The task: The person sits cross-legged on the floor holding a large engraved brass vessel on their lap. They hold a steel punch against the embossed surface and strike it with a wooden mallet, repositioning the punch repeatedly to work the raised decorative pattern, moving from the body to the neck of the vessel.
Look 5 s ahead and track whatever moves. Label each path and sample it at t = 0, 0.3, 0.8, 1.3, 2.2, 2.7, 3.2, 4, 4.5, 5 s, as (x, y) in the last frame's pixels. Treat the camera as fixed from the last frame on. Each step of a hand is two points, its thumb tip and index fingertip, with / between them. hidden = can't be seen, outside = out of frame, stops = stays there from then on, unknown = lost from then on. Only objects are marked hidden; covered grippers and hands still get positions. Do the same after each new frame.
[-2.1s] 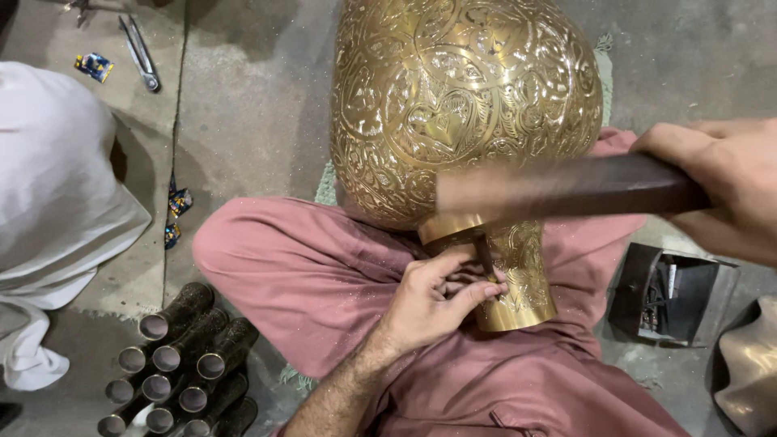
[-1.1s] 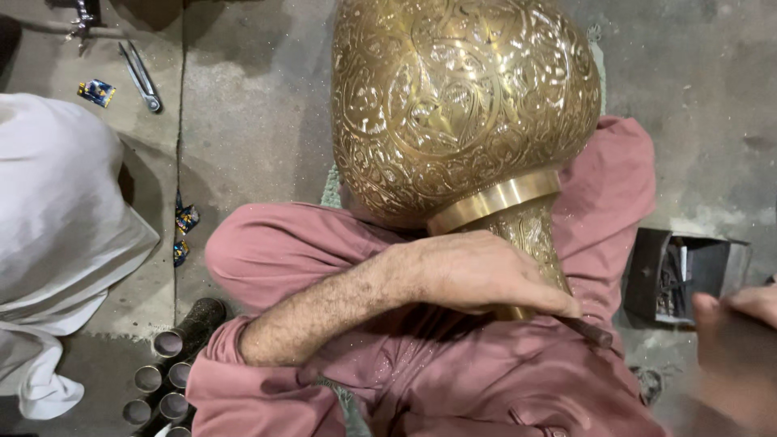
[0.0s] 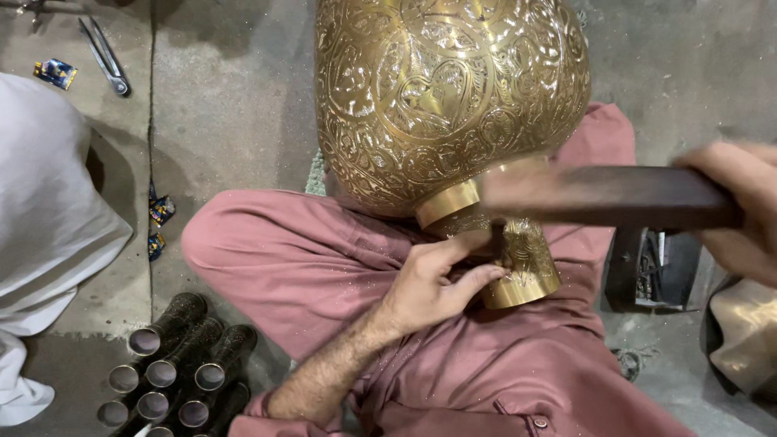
wooden mallet stick: (625, 197) (530, 156) (584, 160) (565, 165) (629, 238) (702, 279) (729, 343) (698, 225) (589, 213) (639, 223)
steel punch: (498, 243) (471, 251) (469, 253) (489, 246) (517, 261) (544, 272) (559, 309) (518, 269) (499, 273) (505, 273)
left hand: (492, 273)/(488, 235) (483, 273)/(477, 252) (485, 275)/(470, 255) (494, 271)/(494, 236) (502, 289)/(523, 249) (514, 290)/(549, 262) (491, 303)/(566, 295) (493, 289)/(507, 257) (497, 292)/(496, 272) (495, 290)/(502, 261)
right hand: (672, 217)/(669, 175) (614, 175)/(603, 144) (598, 152)/(592, 137) (631, 182)/(608, 126) (671, 271)/(654, 207) (713, 318)/(711, 285) (706, 337)/(713, 299) (669, 257)/(678, 219) (648, 218)/(615, 169) (689, 231)/(678, 184)

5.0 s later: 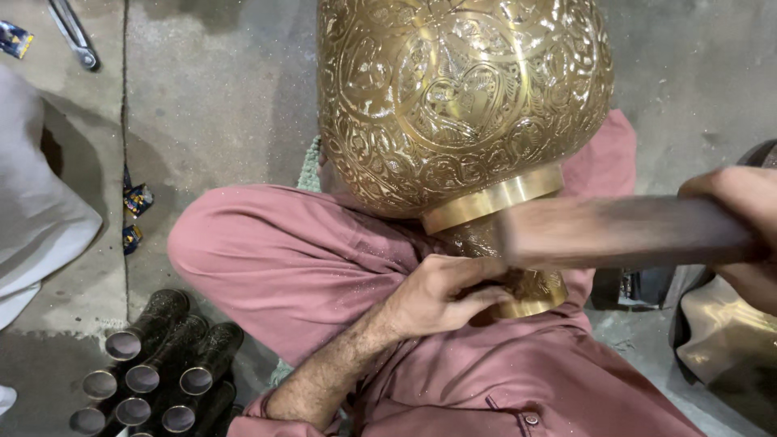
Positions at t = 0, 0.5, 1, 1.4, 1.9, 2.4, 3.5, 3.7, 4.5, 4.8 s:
wooden mallet stick: (637, 232) (644, 260) (657, 253) (630, 200) (668, 187) (643, 238) (669, 291) (733, 312) (654, 295) (606, 188)
steel punch: (507, 279) (512, 287) (517, 294) (522, 256) (527, 260) (519, 267) (537, 307) (547, 311) (527, 314) (490, 255)
left hand: (498, 296)/(505, 267) (500, 303)/(514, 275) (496, 308)/(512, 284) (508, 286)/(514, 246) (512, 292)/(515, 253) (509, 298)/(521, 268) (505, 303)/(555, 287) (501, 310)/(553, 297) (496, 310)/(527, 302) (501, 285)/(501, 254)
right hand: (686, 242)/(679, 196) (706, 243)/(704, 204) (700, 261)/(687, 231) (660, 227)/(666, 186) (666, 228)/(677, 187) (699, 243)/(691, 200) (712, 258)/(704, 257) (712, 273)/(709, 249) (709, 284)/(709, 233) (670, 209)/(654, 165)

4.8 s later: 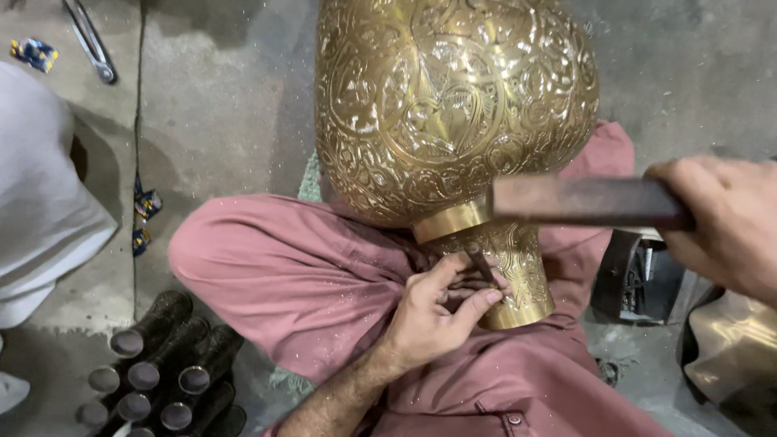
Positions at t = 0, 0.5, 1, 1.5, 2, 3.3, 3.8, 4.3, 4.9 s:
wooden mallet stick: (601, 202) (549, 173) (547, 204) (479, 240) (503, 203) (573, 231) (613, 243) (546, 178) (506, 196)
steel punch: (482, 266) (481, 267) (480, 275) (470, 291) (461, 304) (477, 287) (533, 281) (487, 272) (470, 277)
left hand: (491, 296)/(493, 265) (489, 293)/(486, 263) (490, 297)/(485, 276) (464, 326)/(475, 316) (483, 319)/(470, 303) (508, 312)/(510, 279) (505, 310)/(520, 284) (491, 299)/(484, 274) (487, 297)/(480, 276)
right hand: (666, 224)/(648, 180) (602, 205)/(587, 152) (616, 213)/(594, 176) (470, 279)/(466, 234) (490, 210)/(505, 199) (629, 243)/(608, 200) (651, 264)/(635, 216) (602, 209)/(583, 169) (572, 203)/(547, 172)

